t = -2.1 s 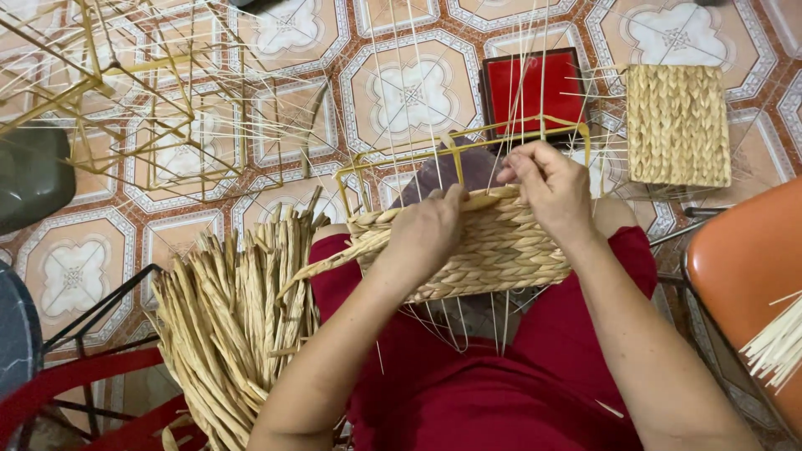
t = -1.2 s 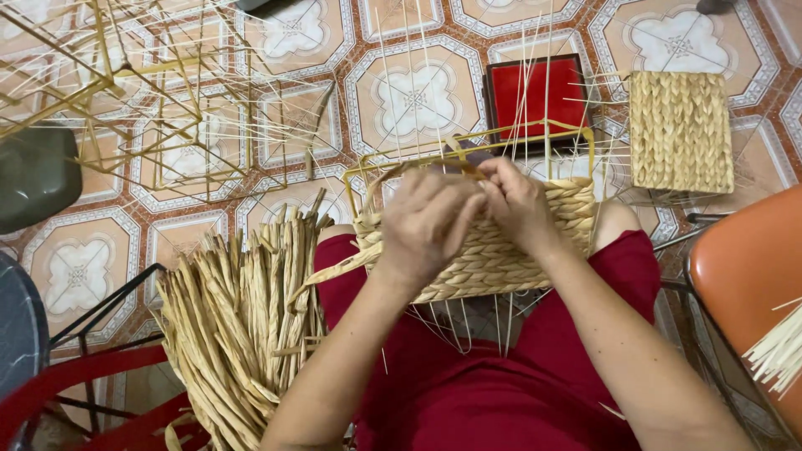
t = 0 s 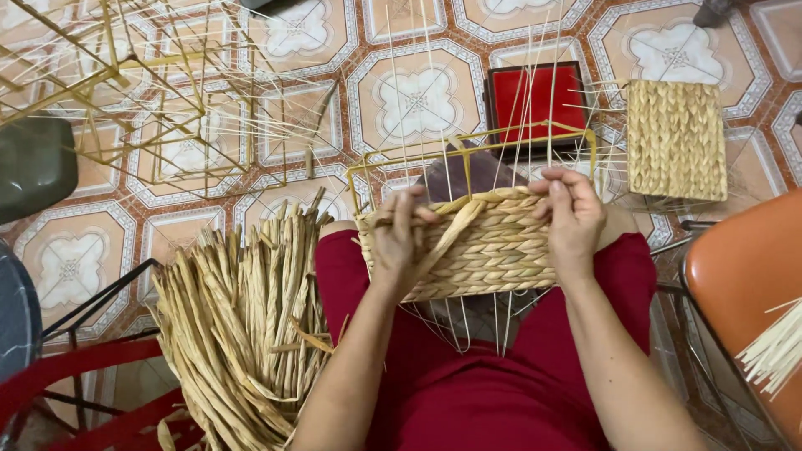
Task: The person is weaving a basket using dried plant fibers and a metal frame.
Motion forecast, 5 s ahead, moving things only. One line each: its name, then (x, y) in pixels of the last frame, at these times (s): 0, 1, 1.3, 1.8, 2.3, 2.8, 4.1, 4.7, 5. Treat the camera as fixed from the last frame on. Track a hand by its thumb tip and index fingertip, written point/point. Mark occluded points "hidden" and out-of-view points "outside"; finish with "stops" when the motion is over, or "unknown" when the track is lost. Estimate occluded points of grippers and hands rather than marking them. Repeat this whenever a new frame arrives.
left hand: (411, 198)/(426, 196) (431, 220)/(443, 202) (463, 218)/(451, 210) (454, 184)/(462, 194) (396, 233)/(382, 231) (438, 222)/(451, 209) (373, 241)/(367, 243) (432, 219)/(423, 212) (454, 226)/(444, 217)
right hand: (554, 184)/(544, 176) (478, 210)/(470, 191) (461, 193)/(460, 186) (474, 183)/(468, 176) (452, 210)/(445, 201) (452, 209)/(455, 206) (458, 198)/(461, 196) (464, 209)/(457, 195) (449, 201)/(443, 196)

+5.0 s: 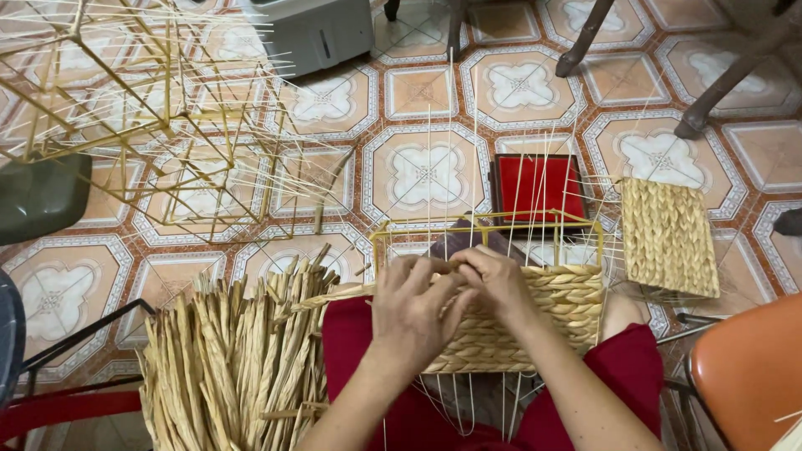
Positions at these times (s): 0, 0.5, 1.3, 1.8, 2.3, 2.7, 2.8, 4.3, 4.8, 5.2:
partly woven basket on metal frame: (489, 309) (495, 305) (499, 299) stops
left hand: (467, 293)/(459, 284) (446, 266)/(444, 260) (457, 271)/(459, 264) (428, 283)/(425, 267) (426, 277)/(418, 266) (436, 245)/(440, 246) (438, 242)/(436, 244) (411, 302)/(408, 277) (413, 272)/(406, 272) (411, 258)/(410, 254)
right hand: (458, 267)/(452, 262) (465, 259)/(461, 253) (468, 252)/(463, 250) (460, 260)/(459, 256) (443, 270)/(442, 263) (457, 257)/(453, 256) (458, 255)/(452, 255) (448, 248)/(445, 245) (430, 262)/(429, 257) (436, 258)/(432, 254)

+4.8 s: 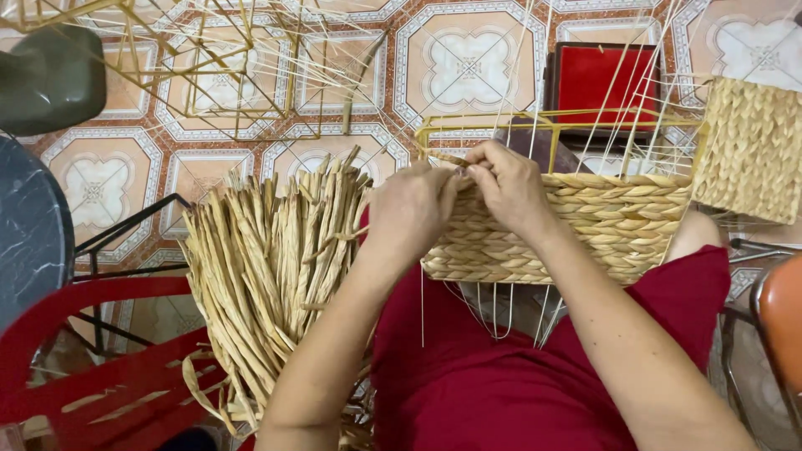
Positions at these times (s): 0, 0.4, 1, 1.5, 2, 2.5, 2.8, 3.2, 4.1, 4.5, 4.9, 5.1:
partly woven basket on metal frame: (555, 215) (556, 215) (558, 213) (559, 211) (560, 208) (556, 204) (555, 209) (542, 203) (540, 203) (550, 203) stops
long dried fiber strand: hidden hidden hidden hidden hidden hidden hidden hidden (266, 320) (364, 283) (492, 203) (548, 168)
left hand: (454, 175)/(445, 175) (452, 159)/(451, 155) (447, 181)/(439, 170) (438, 185)/(439, 175) (424, 186)/(420, 177) (418, 187)/(410, 181) (409, 193)/(403, 187) (406, 198)/(401, 190) (257, 251)/(260, 246) (364, 298)/(369, 280) (337, 365)/(340, 359) (316, 338)/(320, 328)
right hand: (472, 166)/(471, 161) (479, 163)/(474, 158) (465, 169)/(457, 160) (468, 375)/(443, 331) (533, 313)/(513, 286) (541, 241)/(515, 222) (503, 187)/(490, 176) (457, 171)/(454, 159) (472, 159)/(470, 150) (391, 244)/(387, 245) unknown

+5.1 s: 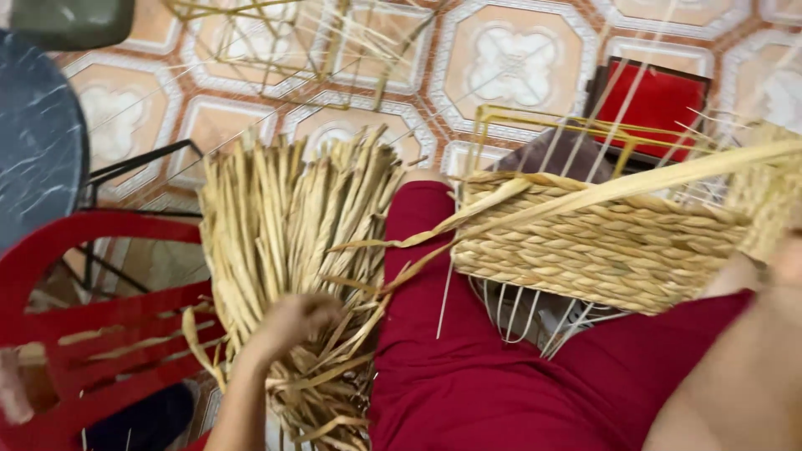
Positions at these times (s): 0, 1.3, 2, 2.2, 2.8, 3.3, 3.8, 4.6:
long dried fiber strand: (614, 190) (407, 226) (424, 212) (415, 210) (458, 118) (404, 174) (399, 166) (422, 135)
left hand: (336, 303)/(339, 295) (525, 194)/(526, 182) (514, 217)/(514, 190) (498, 192)/(498, 178) (504, 164)/(500, 162) (509, 151)/(518, 136) (483, 185)/(469, 165) (500, 177)/(493, 159)
right hand: (729, 181)/(732, 185) (552, 206)/(553, 206) (542, 157)/(545, 158) (564, 152)/(561, 157) (517, 168)/(518, 155) (518, 172)/(509, 155) (517, 164)/(519, 160) (504, 169)/(504, 153)

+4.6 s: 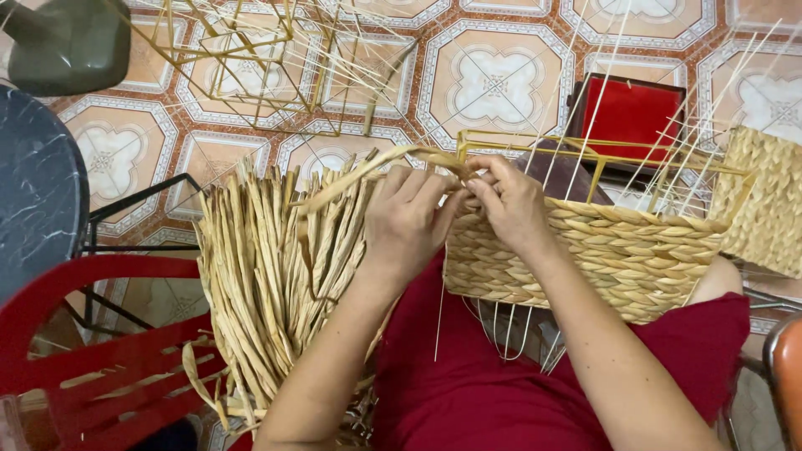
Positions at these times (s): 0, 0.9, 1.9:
partly woven basket on metal frame: (584, 243) (578, 236) (509, 221)
long dried fiber strand: (382, 159) (387, 91) (393, 182)
left hand: (461, 195)/(451, 180) (448, 171)/(461, 161) (341, 161)/(352, 165)
right hand: (471, 182)/(469, 167) (461, 193)/(459, 176) outside

